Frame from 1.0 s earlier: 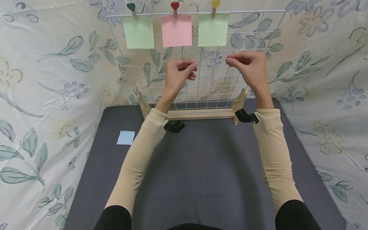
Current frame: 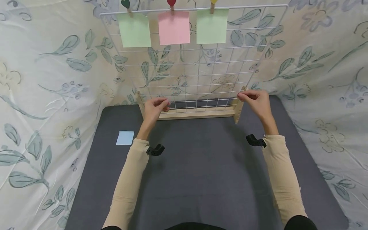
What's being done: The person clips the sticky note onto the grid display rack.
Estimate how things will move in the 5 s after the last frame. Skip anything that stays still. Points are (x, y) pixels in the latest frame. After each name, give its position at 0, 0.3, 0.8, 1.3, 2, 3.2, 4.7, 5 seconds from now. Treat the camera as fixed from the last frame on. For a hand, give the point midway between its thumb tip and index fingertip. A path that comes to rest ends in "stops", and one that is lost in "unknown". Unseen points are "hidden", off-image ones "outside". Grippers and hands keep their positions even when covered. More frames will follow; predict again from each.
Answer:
blue sticky note: (125, 138) (125, 138) (125, 138) (125, 138) (127, 137) (152, 132) (183, 110) (190, 103)
pale pink heart clothespin: hidden (265, 137) (265, 137) (265, 137) (264, 137) (265, 125) (264, 89) (257, 86)
left hand: (170, 100) (157, 113) (135, 128) (120, 134) (120, 133) (141, 130) (173, 103) (180, 97)
right hand: (240, 95) (250, 106) (267, 125) (270, 133) (266, 135) (270, 123) (268, 84) (260, 81)

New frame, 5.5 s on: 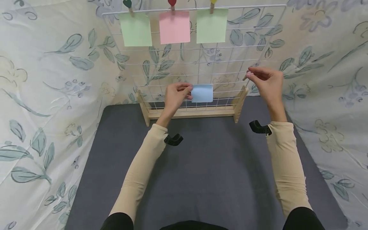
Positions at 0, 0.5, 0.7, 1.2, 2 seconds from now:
blue sticky note: (202, 93) (219, 77) (225, 68) (237, 54) (246, 34)
pale pink heart clothespin: (247, 75) (250, 59) (254, 45) (262, 25) outside
left hand: (194, 86) (209, 67) (215, 59) (227, 41) (237, 21)
right hand: (250, 71) (253, 53) (258, 39) (267, 15) outside

